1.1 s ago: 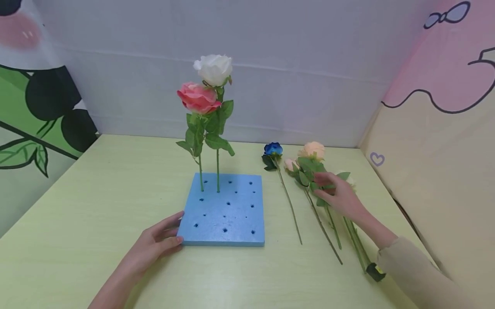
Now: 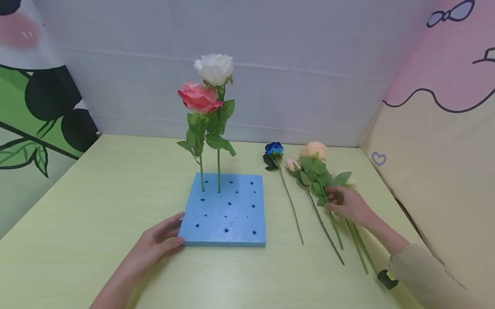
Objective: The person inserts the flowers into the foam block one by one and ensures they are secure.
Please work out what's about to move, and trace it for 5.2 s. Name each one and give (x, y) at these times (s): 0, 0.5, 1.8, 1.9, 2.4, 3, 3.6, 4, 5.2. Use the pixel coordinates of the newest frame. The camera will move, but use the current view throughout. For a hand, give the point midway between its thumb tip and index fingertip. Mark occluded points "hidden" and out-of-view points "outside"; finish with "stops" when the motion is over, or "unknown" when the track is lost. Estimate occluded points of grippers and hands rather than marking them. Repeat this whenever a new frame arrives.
peach rose: (319, 179) (321, 180) (315, 142) (314, 138) (303, 127) (291, 121) (279, 121) (274, 122) (248, 121)
right hand: (318, 198) (317, 200) (309, 169) (308, 166) (297, 161) (284, 156) (270, 158) (264, 158) (240, 153)

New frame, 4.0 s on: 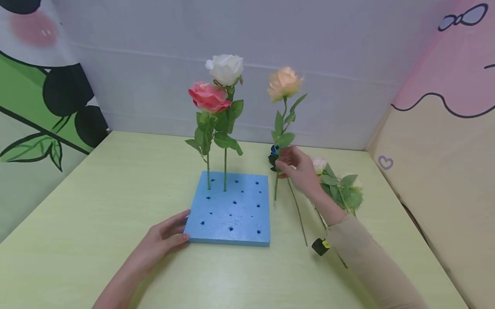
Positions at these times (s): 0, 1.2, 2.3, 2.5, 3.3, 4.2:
peach rose: (283, 123) (257, 122) (253, 123) (253, 123) (253, 127) (248, 129)
right hand: (270, 158) (247, 153) (240, 154) (240, 154) (238, 162) (235, 170)

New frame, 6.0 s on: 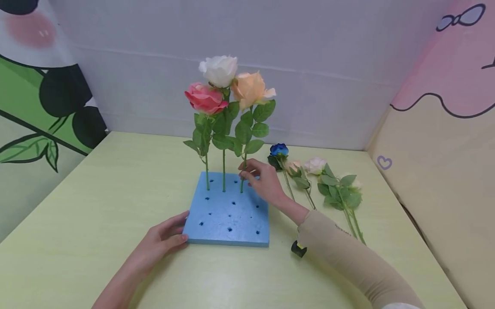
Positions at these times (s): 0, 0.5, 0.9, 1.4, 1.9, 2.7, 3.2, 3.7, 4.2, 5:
right hand: (234, 172) (234, 170) (234, 170) (234, 167) (239, 167) (254, 166) (273, 165) (283, 165) (296, 166) (317, 174)

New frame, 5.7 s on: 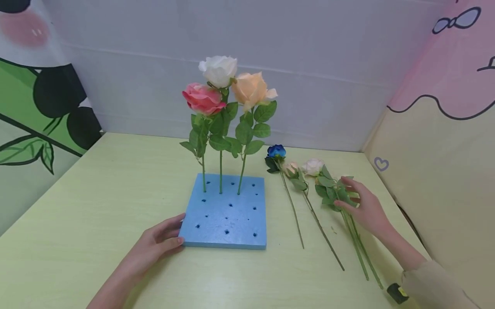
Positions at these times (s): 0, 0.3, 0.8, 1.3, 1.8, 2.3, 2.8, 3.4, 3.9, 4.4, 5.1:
pale pink rose: (335, 194) (335, 194) (335, 194) (335, 194) (337, 196) (336, 197) (335, 193) (335, 175) (322, 151) (318, 129) (300, 116)
right hand: (330, 190) (333, 196) (336, 204) (334, 211) (332, 216) (332, 215) (334, 208) (332, 191) (314, 169) (303, 155) (283, 146)

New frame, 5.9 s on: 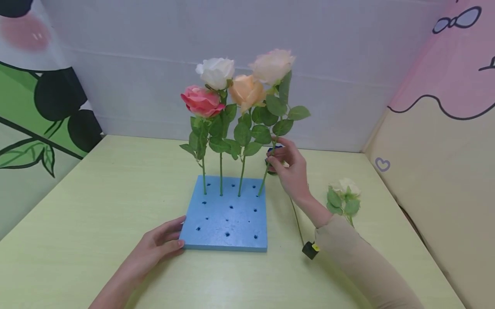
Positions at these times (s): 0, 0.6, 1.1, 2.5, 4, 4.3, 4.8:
pale pink rose: (279, 118) (275, 119) (274, 119) (271, 120) (268, 124) (268, 126) (266, 128)
right hand: (264, 148) (260, 149) (260, 149) (257, 153) (254, 160) (253, 161) (252, 164)

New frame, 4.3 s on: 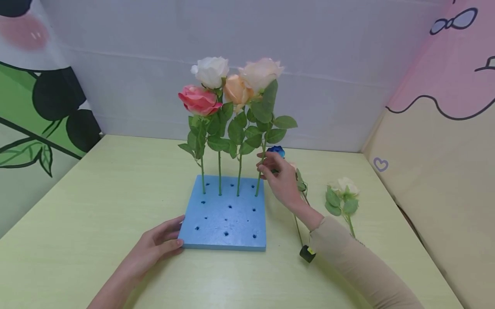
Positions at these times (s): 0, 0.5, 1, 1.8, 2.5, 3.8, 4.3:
right hand: (251, 161) (251, 164) (250, 164) (251, 163) (254, 164) (285, 170) (306, 178)

